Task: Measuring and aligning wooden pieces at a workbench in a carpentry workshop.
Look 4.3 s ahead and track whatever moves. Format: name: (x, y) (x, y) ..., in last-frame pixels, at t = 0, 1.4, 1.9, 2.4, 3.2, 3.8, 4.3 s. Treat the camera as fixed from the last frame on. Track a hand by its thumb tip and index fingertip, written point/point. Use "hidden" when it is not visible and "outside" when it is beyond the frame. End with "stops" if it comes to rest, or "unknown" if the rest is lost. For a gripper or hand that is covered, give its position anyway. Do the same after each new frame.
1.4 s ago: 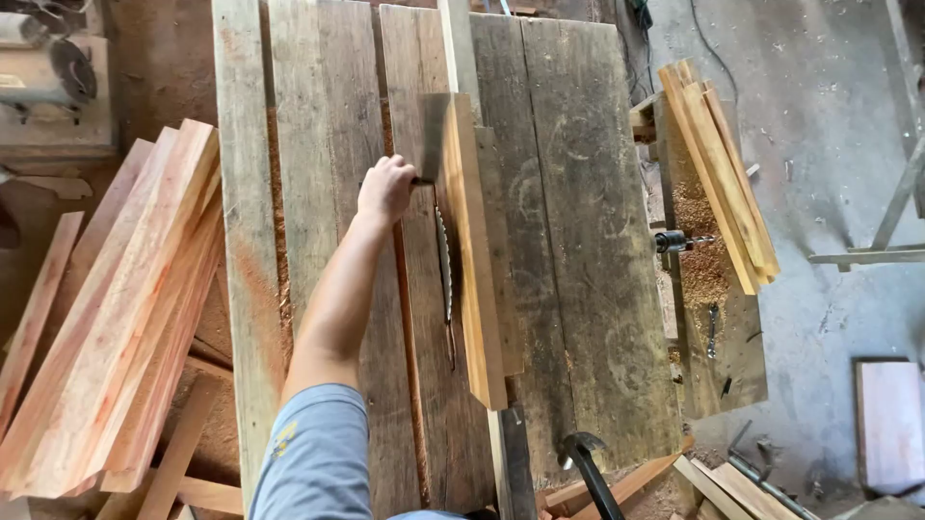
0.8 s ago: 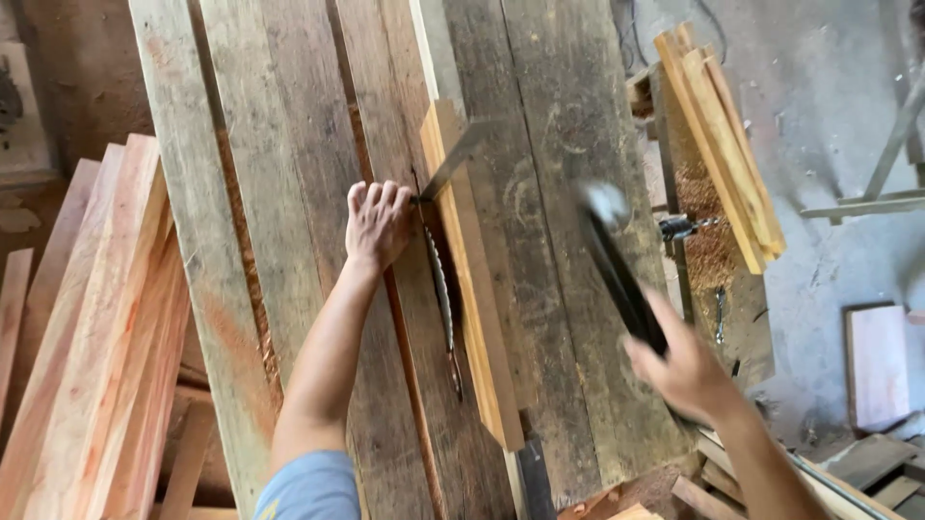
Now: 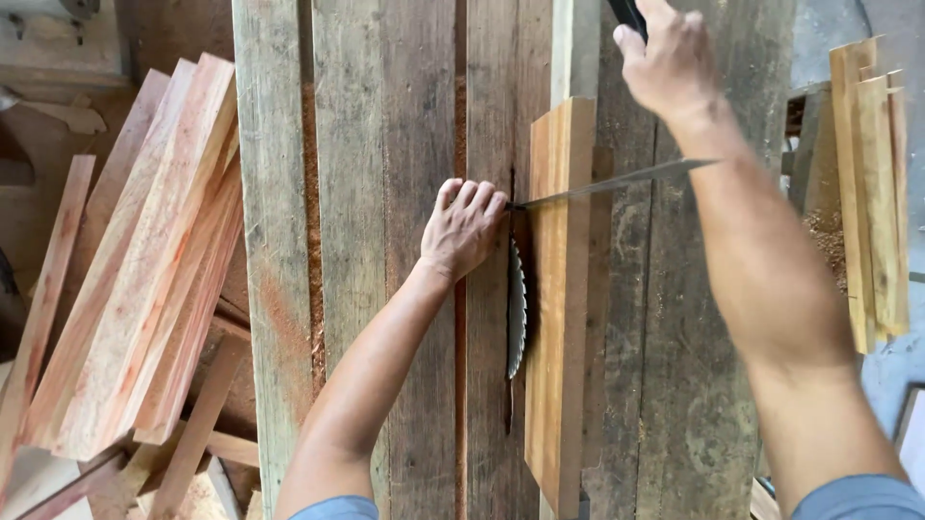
metal try square with black handle: (578, 192) (351, 250) (352, 246) (351, 263) (355, 369) hidden hidden
black claw hammer: (627, 14) hidden hidden hidden outside outside outside
left hand: (495, 218)/(498, 200) (452, 245)/(449, 214) (464, 259)/(465, 230) (459, 258)/(462, 234) (453, 343)/(453, 325) unknown

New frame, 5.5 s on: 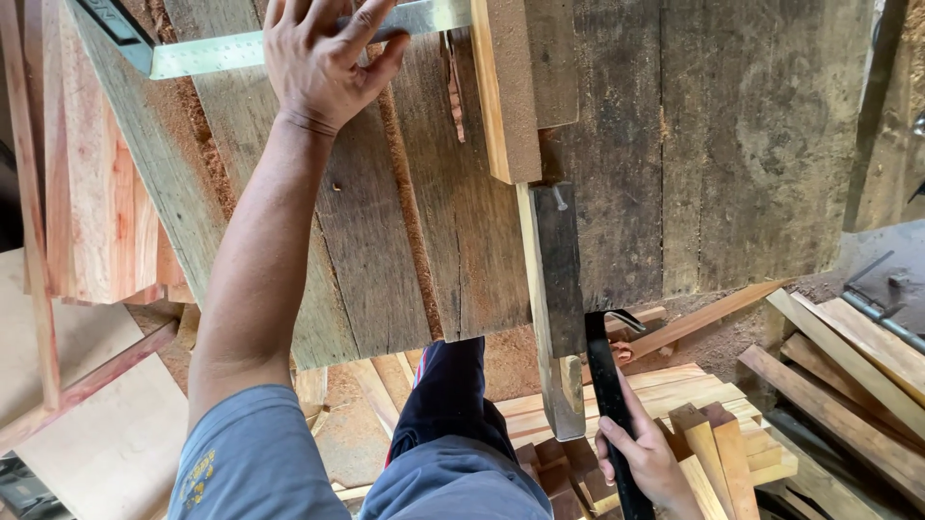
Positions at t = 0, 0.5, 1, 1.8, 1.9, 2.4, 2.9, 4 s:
metal try square with black handle: (253, 51) (255, 52) (229, 80) (297, 44) (410, 18) outside (473, 49) (495, 22)
black claw hammer: (610, 404) (612, 402) (635, 393) (695, 413) (701, 414) (653, 410) outside (616, 368)
left hand: (393, 35)/outside (395, 37)/(386, 1) (373, 32)/outside (353, 119)/(356, 115) (399, 111)/(401, 110) (444, 81)/(445, 74) (444, 91)/(447, 88) (446, 90)/(447, 83)
right hand: (602, 424)/(611, 366) (605, 428)/(617, 374) (623, 418)/(641, 370) (669, 440)/(707, 395) (672, 449)/(717, 404) (653, 457)/(678, 419) (664, 496)/(673, 478) (605, 362)/(600, 361)

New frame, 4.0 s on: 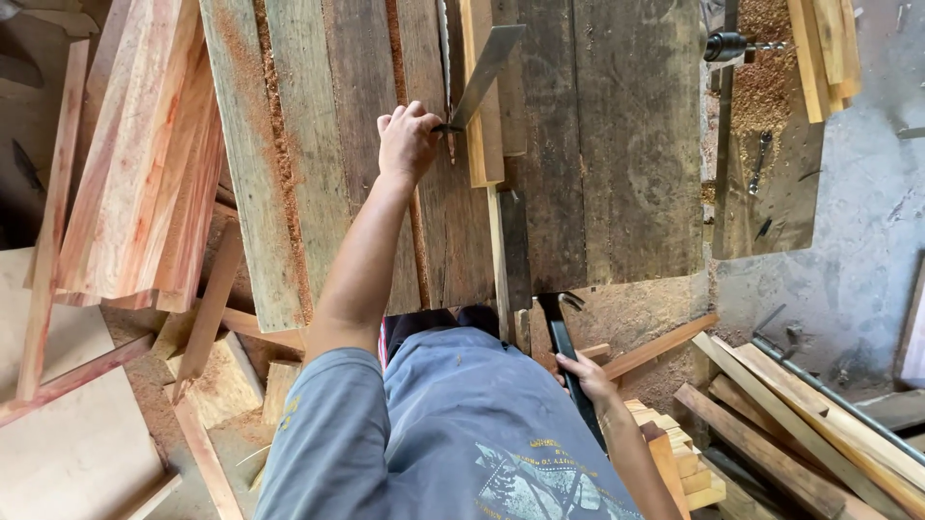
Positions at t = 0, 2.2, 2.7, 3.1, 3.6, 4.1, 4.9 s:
metal try square with black handle: (476, 90) outside outside outside (433, 105) (469, 109) (471, 108)
left hand: (440, 131)/(441, 127) outside outside outside (423, 129)/(426, 129) (433, 140)/(438, 138) (437, 139)/(439, 137)

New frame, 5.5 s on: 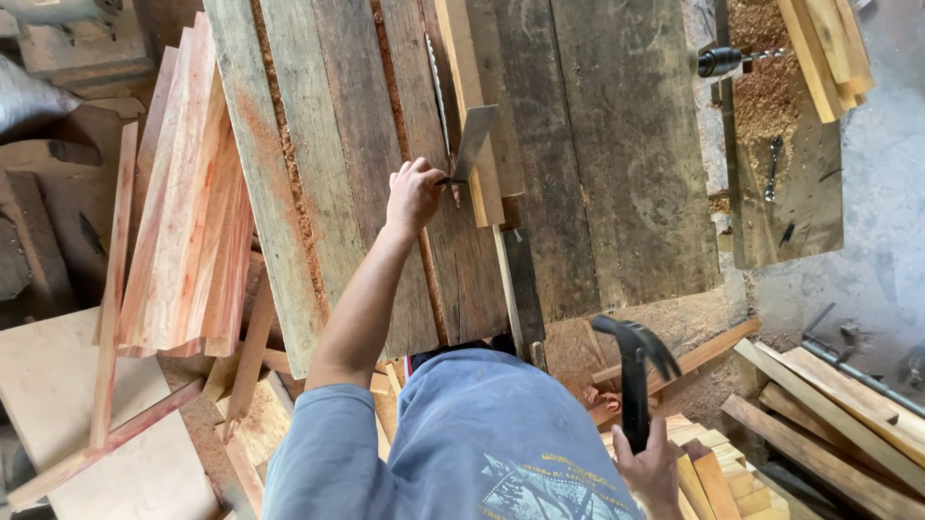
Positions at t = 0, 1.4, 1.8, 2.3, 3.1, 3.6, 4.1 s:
metal try square with black handle: (470, 149) (472, 148) (477, 151) (475, 148) (413, 88) outside outside
black claw hammer: (634, 393) (618, 413) (581, 386) (623, 395) (607, 370) (590, 397) (594, 402)
left hand: (443, 182)/(445, 182) (444, 181)/(447, 179) (442, 182)/(446, 180) (442, 183)/(444, 181) (416, 124)/(423, 123) (400, 42)/(402, 33) (408, 35)/(413, 29)
right hand: (617, 428)/(635, 421) (609, 413)/(602, 406) (575, 390)/(569, 388) (611, 436)/(629, 412) (606, 405)/(613, 384) (586, 420)/(597, 400) (583, 436)/(601, 416)

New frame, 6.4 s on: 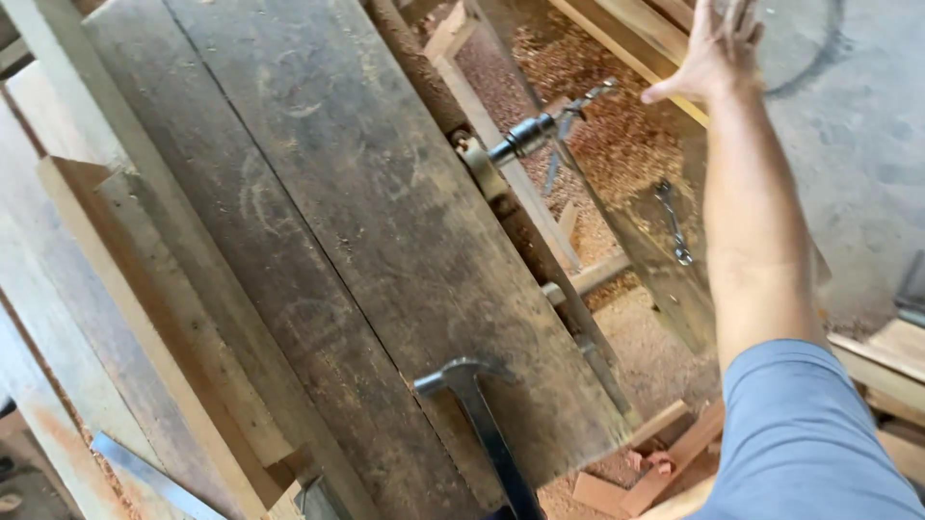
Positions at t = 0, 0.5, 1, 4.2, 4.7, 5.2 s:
metal try square with black handle: hidden hidden (192, 516) hidden hidden (300, 518)
bundle of wooden strips: (643, 40) (652, 57) (666, 135) hidden hidden (451, 350)
curved wooden push stick: hidden hidden hidden (524, 328) (610, 498) outside
right hand: (647, 98)/outside (652, 99)/(701, 4) (674, 177)/(690, 133) (506, 364)/(507, 360) (557, 506)/(563, 494) (623, 519)/(621, 498)

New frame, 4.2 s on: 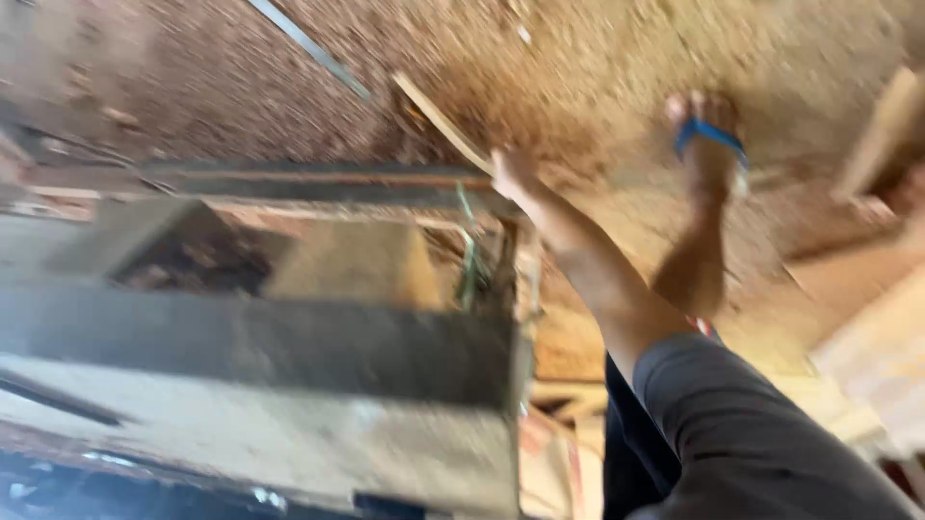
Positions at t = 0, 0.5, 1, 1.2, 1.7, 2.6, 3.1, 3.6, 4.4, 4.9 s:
curved wooden push stick: (445, 127) (669, 354) hidden (552, 432) outside hidden hidden hidden hidden hidden
right hand: (502, 177)/(501, 170) (649, 331)/(656, 305) (722, 374)/(704, 329) (652, 211)/(644, 190) (495, 179)/(493, 161) (410, 19)/(416, 33) outside outside unknown

